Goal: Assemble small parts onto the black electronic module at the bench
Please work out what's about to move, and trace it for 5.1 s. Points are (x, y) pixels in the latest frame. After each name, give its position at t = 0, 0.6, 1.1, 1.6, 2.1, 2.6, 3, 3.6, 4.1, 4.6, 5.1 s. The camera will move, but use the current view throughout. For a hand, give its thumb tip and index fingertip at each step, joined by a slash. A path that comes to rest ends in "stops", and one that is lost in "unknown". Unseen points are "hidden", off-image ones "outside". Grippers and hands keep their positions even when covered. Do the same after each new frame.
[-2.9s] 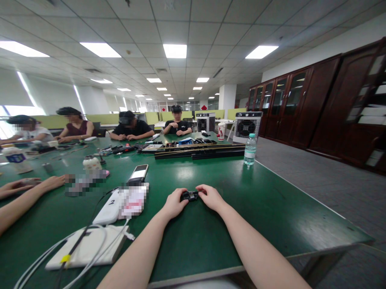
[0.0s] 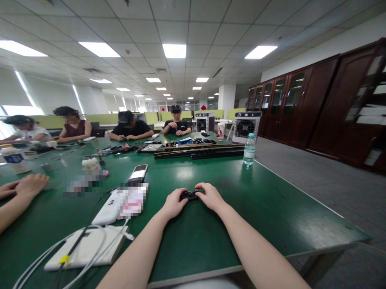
small metallic part: (197, 190) (203, 185) (206, 181) (206, 181) (198, 190) (192, 192) stops
right hand: (197, 193)/(194, 189) (203, 187)/(200, 182) (205, 183)/(203, 178) (205, 183)/(203, 179) (198, 193)/(196, 188) (194, 196)/(191, 190) (193, 201)/(190, 196) (197, 200)/(191, 193) stops

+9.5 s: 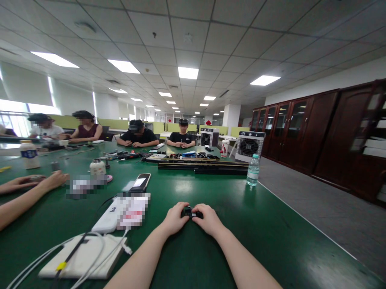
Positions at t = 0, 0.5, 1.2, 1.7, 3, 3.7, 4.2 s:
small metallic part: (193, 214) (194, 211) (206, 201) (210, 197) (196, 209) (193, 214) (193, 212)
right hand: (194, 218)/(191, 213) (195, 215)/(192, 212) (206, 203)/(203, 199) (209, 199)/(207, 194) (195, 212)/(193, 207) (194, 218)/(191, 213) (198, 219)/(194, 208)

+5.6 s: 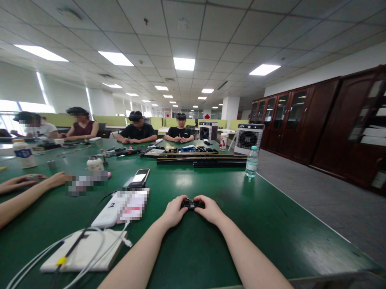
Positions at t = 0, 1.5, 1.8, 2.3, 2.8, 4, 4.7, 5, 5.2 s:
small metallic part: (192, 204) (192, 203) (192, 204) (192, 204) (193, 207) (204, 194) (209, 189) stops
right hand: (197, 210)/(193, 201) (196, 209)/(193, 201) (196, 210)/(193, 202) (194, 210)/(192, 202) (193, 211)/(191, 206) (204, 197)/(201, 192) (210, 191)/(208, 185) (209, 191)/(207, 185) (207, 193)/(206, 188)

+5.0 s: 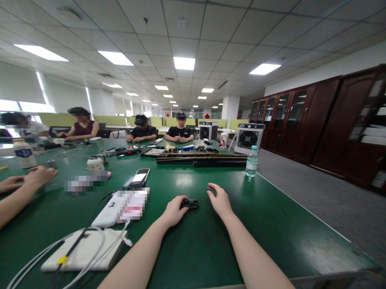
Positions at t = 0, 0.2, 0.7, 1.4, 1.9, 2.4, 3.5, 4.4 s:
small metallic part: (209, 189) (207, 190) (197, 201) (193, 204) stops
right hand: (209, 191)/(207, 185) (207, 192)/(206, 187) (198, 204)/(195, 200) (193, 208)/(190, 204) (193, 209)/(189, 205) (197, 209)/(192, 200) (199, 207)/(194, 199) (198, 204)/(193, 200)

